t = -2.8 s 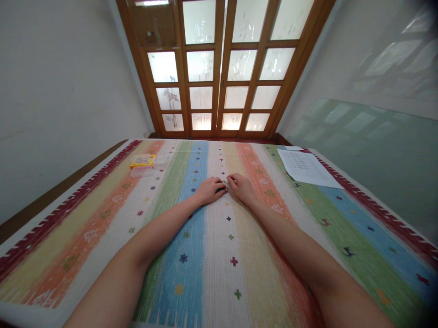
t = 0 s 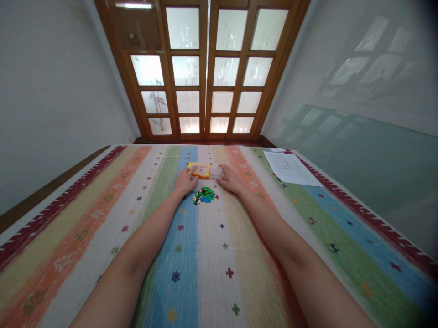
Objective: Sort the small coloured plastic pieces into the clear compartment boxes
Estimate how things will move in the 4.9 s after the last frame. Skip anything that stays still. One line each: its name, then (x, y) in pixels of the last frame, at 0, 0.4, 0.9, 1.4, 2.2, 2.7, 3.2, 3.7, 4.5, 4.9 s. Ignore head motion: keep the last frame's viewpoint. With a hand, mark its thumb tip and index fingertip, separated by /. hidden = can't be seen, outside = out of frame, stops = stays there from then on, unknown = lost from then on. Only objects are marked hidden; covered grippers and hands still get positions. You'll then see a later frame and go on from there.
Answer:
yellow plastic box with picture lid: (200, 171) (200, 171) (204, 170) (210, 170) (211, 168) (211, 168) (218, 171) (221, 171) stops
clear hinged plastic box: (198, 167) (194, 167) (196, 167) (193, 168) (174, 174) stops
small clear plastic box: hidden hidden hidden hidden hidden hidden hidden (212, 172) (212, 172) (203, 173)
translucent flat plastic box: (216, 171) (216, 172) (224, 170) (231, 171) (234, 169) (244, 169) stops
left hand: (197, 176)/(196, 167) (188, 173)/(187, 165) (193, 173)/(194, 165) (197, 171)/(198, 163) (196, 174)/(198, 171) (202, 177)/(205, 172) (205, 177)/(209, 174) (205, 177)/(206, 170) (201, 178)/(204, 171) (189, 171)/(189, 166)
right hand: (218, 178)/(218, 166) (216, 179)/(218, 165) (221, 175)/(228, 165) (224, 177)/(231, 165) (228, 173)/(235, 166) (238, 170)/(245, 165) (222, 171)/(229, 165) (214, 177)/(211, 170) (228, 173)/(229, 171) (220, 180)/(219, 169)

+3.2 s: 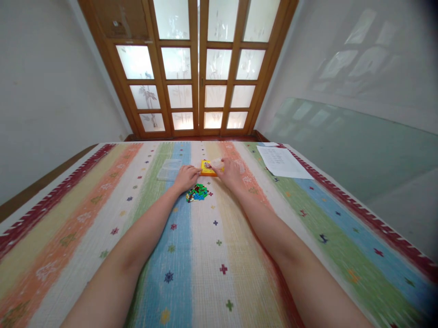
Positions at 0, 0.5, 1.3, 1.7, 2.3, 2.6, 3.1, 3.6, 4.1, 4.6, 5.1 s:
clear hinged plastic box: (167, 174) (167, 174) (167, 174) (164, 172) (162, 172) (161, 172) (159, 172) (154, 173) (149, 170) (142, 168) (183, 178)
small clear plastic box: hidden (198, 170) (196, 170) (185, 169) stops
left hand: (198, 174)/(202, 170) (198, 174)/(198, 166) (194, 175)/(197, 168) (181, 169)/(181, 163) (174, 171)/(176, 167) (175, 171)/(176, 167) (167, 172)/(172, 170) (157, 179)/(157, 172) (147, 174)/(144, 167) (143, 170)/(137, 162) (188, 184)/(182, 168)
right hand: (215, 167)/(222, 161) (207, 174)/(203, 167) (221, 169)/(222, 167) (213, 177)/(212, 166) (213, 175)/(208, 166) (214, 175)/(215, 165) (211, 174)/(215, 166) (211, 175)/(215, 167) (212, 174)/(215, 167) (213, 170)/(211, 166) (189, 187)/(187, 181)

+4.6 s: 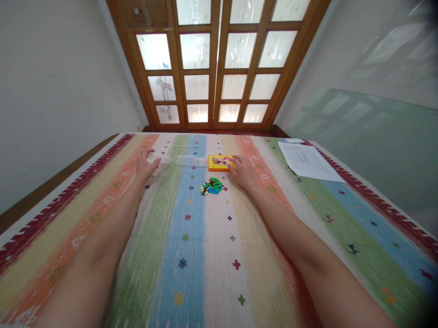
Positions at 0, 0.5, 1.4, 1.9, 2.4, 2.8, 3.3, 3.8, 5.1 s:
pile of small coloured plastic pieces: (212, 186) (212, 186) (212, 186) (212, 186) (210, 187) (206, 186) (213, 184) (221, 186) (218, 183)
clear hinged plastic box: (160, 159) (200, 171) (206, 175) (206, 180) (164, 159) stops
left hand: (160, 160)/(155, 153) (204, 177)/(199, 161) (204, 184)/(204, 164) (202, 177)/(205, 168) (160, 160)/(158, 156) (162, 163)/(160, 158) (199, 182)/(202, 174) (229, 194)/(227, 179) (225, 185)/(225, 186)
right hand: (229, 165)/(228, 161) (205, 181)/(203, 174) (219, 165)/(213, 158) (221, 159)/(217, 159) (209, 186)/(206, 178) (200, 192)/(200, 181) (222, 165)/(219, 171) (234, 165)/(230, 169) (235, 166)/(231, 170)

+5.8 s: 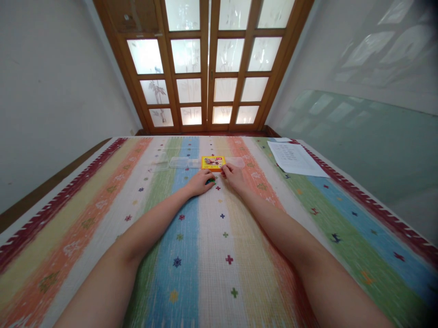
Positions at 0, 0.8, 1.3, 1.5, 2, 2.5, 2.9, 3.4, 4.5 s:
pile of small coloured plastic pieces: (210, 180) (209, 182) (196, 183) stops
left hand: (214, 183)/(216, 181) (215, 184)/(218, 184) (182, 164)/(185, 165) (163, 168)/(164, 165) (164, 170)/(165, 168) (167, 170)/(166, 165) (178, 168)/(172, 158) (184, 169)/(177, 163) (174, 165)/(172, 156)
right hand: (223, 166)/(221, 171) (223, 166)/(221, 172) (221, 168)/(220, 174) (210, 170)/(208, 172) (180, 168)/(180, 157) (178, 170)/(177, 160) (184, 170)/(183, 162) (189, 170)/(187, 168) (194, 160)/(195, 160)

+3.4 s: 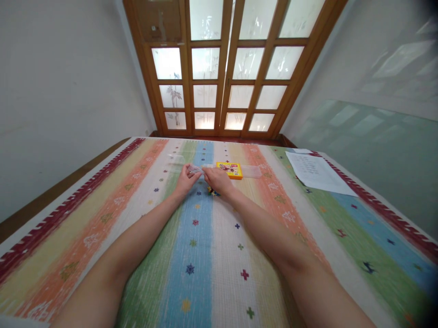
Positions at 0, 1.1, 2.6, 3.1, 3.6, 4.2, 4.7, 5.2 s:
frosted clear plastic box: (196, 171) (199, 163) (188, 164) (193, 161) stops
small clear plastic box: hidden hidden hidden (205, 168) (205, 168) (203, 171) (198, 176) (203, 172)
left hand: (201, 173)/(193, 166) (191, 169)/(189, 160) (180, 174)/(179, 169) (184, 175)/(184, 167) (183, 173)/(184, 166) (199, 170)/(200, 165) (195, 170)/(196, 172) (206, 176)/(201, 172)
right hand: (205, 175)/(202, 172) (211, 165)/(211, 165) (199, 171)/(198, 172) (205, 166)/(204, 164) (207, 172)/(206, 161) (205, 180)/(206, 170) (205, 183)/(200, 173) (208, 178)/(206, 172)

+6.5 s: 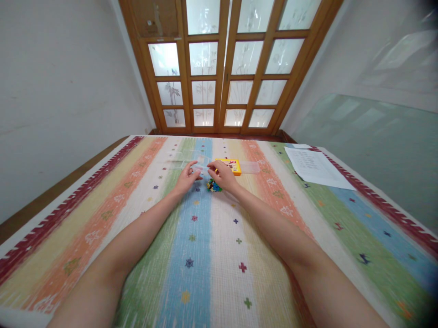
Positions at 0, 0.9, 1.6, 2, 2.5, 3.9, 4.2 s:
small clear plastic box: (202, 168) (205, 166) (213, 161) stops
left hand: (202, 172)/(199, 163) (188, 176)/(187, 167) (201, 178)/(205, 173) (205, 177)/(209, 174) (214, 175)/(218, 172) (219, 178)/(223, 176) (222, 177)/(226, 174)
right hand: (210, 170)/(207, 167) (210, 171)/(208, 169) (231, 176)/(228, 166) (231, 174)/(228, 166) (235, 166)/(233, 164) (252, 175)/(252, 167) (248, 174)/(248, 162)

